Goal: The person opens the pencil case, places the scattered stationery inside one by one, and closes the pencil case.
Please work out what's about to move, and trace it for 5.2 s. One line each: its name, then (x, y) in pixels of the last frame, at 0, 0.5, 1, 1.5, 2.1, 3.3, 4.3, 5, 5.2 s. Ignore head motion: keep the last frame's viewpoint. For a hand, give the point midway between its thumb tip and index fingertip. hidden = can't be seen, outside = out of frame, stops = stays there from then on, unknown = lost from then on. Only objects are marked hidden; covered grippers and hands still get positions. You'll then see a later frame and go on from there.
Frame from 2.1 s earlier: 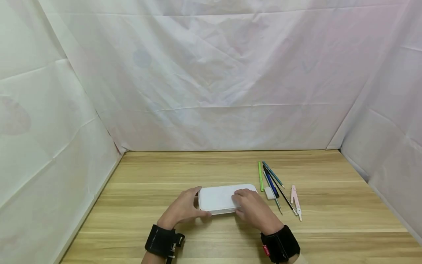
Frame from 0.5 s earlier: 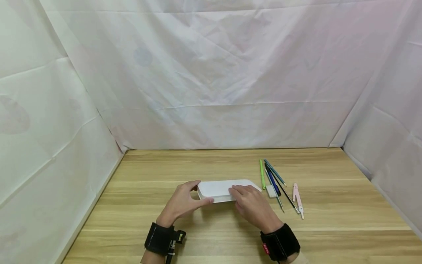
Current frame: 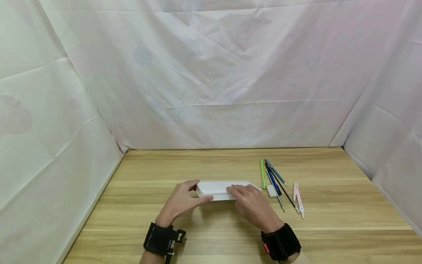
right hand: (233, 195) (233, 196) (233, 196) (238, 192) (241, 187) (242, 182) (240, 186) stops

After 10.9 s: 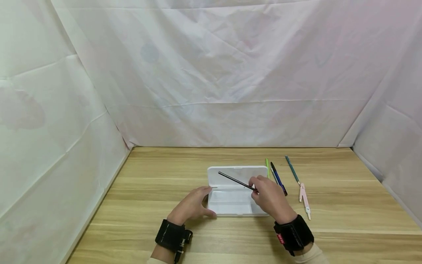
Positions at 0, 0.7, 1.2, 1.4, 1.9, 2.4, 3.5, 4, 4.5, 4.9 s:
black pencil: (242, 183) (240, 187) (240, 189) (240, 190) (238, 192) (238, 193) (237, 195) (237, 195) (236, 198) (236, 199)
right hand: (253, 192) (251, 194) stops

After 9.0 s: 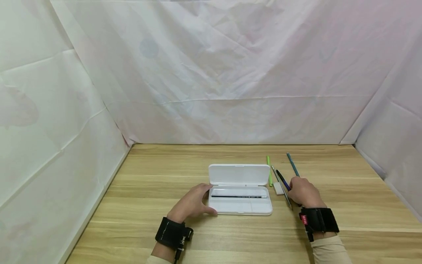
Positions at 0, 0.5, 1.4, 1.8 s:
blue and black pen: (286, 185) (286, 185) (286, 181) (287, 176)
right hand: (293, 195) (293, 197) (291, 194) (291, 187)

